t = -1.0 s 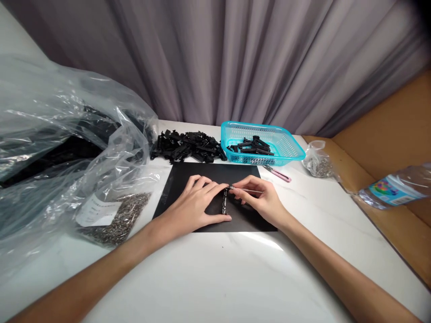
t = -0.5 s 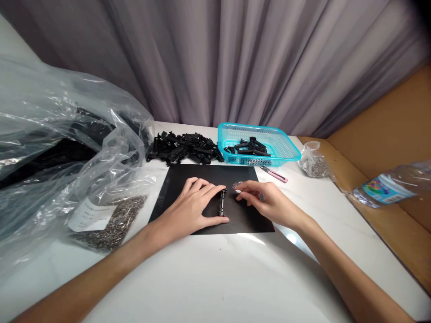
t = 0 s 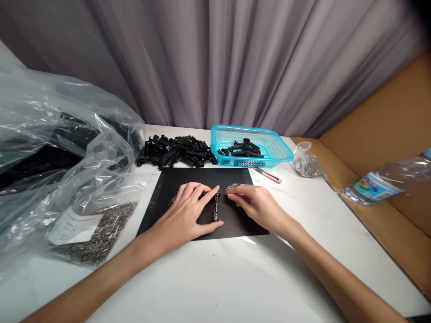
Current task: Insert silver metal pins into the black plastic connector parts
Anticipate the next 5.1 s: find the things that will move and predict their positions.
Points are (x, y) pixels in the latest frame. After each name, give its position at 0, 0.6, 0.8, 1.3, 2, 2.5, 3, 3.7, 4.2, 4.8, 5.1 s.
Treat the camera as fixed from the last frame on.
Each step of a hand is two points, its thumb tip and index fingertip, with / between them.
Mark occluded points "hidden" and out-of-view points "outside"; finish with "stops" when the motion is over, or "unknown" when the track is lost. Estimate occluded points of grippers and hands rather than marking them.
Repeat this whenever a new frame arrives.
left hand: (221, 222)/(221, 188) (209, 209)/(217, 184) (206, 198)/(207, 178) (182, 176)/(183, 171) (177, 175)/(174, 155) (175, 170)/(172, 153) (167, 172)/(170, 164) (174, 172)/(171, 163) (172, 169)/(168, 159) (176, 169)/(172, 158) (177, 170)/(174, 161)
right hand: (232, 195)/(228, 198) (226, 204)/(221, 206) (253, 168)/(249, 170) (251, 171)/(247, 173) (234, 192)/(232, 196) (194, 224)/(183, 211) (196, 225)/(189, 204) (179, 229)/(166, 209) (165, 236)/(163, 205) (170, 229)/(172, 199) (171, 226)/(175, 197)

